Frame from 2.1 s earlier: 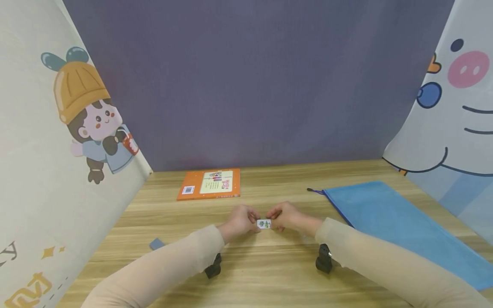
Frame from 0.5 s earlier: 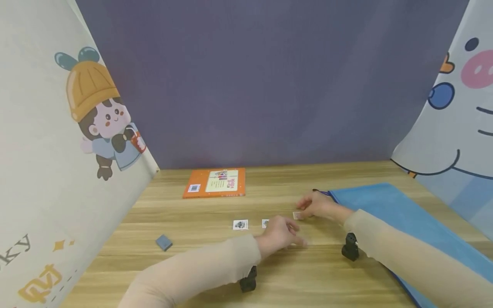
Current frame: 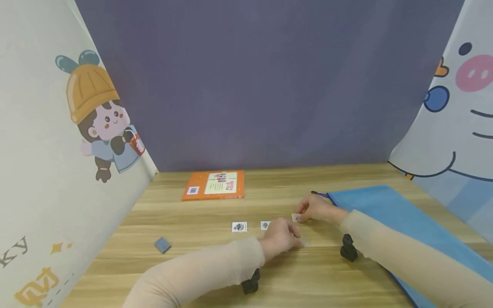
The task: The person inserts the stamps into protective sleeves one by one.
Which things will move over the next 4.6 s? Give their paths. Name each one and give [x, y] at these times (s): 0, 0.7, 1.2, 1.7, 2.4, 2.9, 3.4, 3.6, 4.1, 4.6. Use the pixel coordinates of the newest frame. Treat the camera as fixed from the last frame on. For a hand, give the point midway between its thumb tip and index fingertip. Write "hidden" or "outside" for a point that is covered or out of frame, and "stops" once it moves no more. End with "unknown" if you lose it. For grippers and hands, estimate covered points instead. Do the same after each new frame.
small pinkish stamp: [297, 217] [296, 216] [293, 199] [289, 181] [283, 172] [280, 171] [279, 169] [279, 169] [278, 173] [277, 177]
clear protective sleeve: hidden [298, 234] [289, 212] [284, 192] [271, 178] [270, 178] [271, 177] stops
left hand: [305, 245] [300, 236] [296, 215] [287, 192] [278, 178] stops
right hand: [300, 219] [298, 217] [294, 200] [292, 182] [286, 173] [283, 171] [282, 170] [282, 170] [281, 174] [280, 179]

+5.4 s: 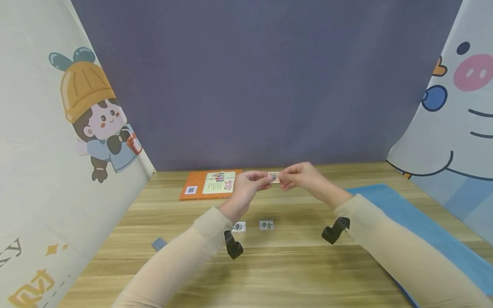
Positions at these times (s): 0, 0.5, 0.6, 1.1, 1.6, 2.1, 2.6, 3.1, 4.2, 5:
small pinkish stamp: [274, 177] [272, 178] [272, 178] [276, 176] [274, 177] [274, 178] [274, 178] [276, 180] [294, 201] [301, 219]
clear protective sleeve: [273, 177] [272, 178] [272, 178] [275, 176] [274, 177] [274, 178] [274, 178] [276, 180] [293, 201] [301, 219]
left hand: [274, 177] [275, 179] [275, 179] [273, 178] [273, 179] [274, 180] [273, 180] [275, 179] [294, 204] [302, 223]
right hand: [281, 178] [279, 178] [280, 178] [284, 177] [282, 178] [283, 178] [283, 179] [282, 179] [301, 200] [307, 222]

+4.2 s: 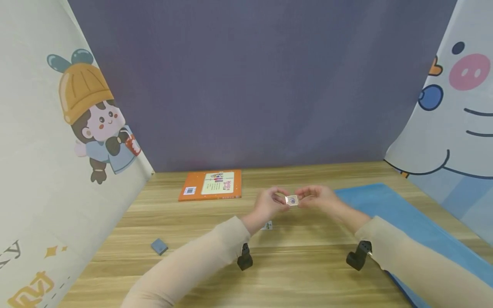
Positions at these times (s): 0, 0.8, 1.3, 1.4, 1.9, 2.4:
small pinkish stamp: [292, 200] [299, 219] [299, 224] stops
clear protective sleeve: [291, 200] [299, 219] [299, 224] stops
left hand: [292, 203] [301, 222] [302, 229] stops
right hand: [299, 199] [305, 221] [306, 224] stops

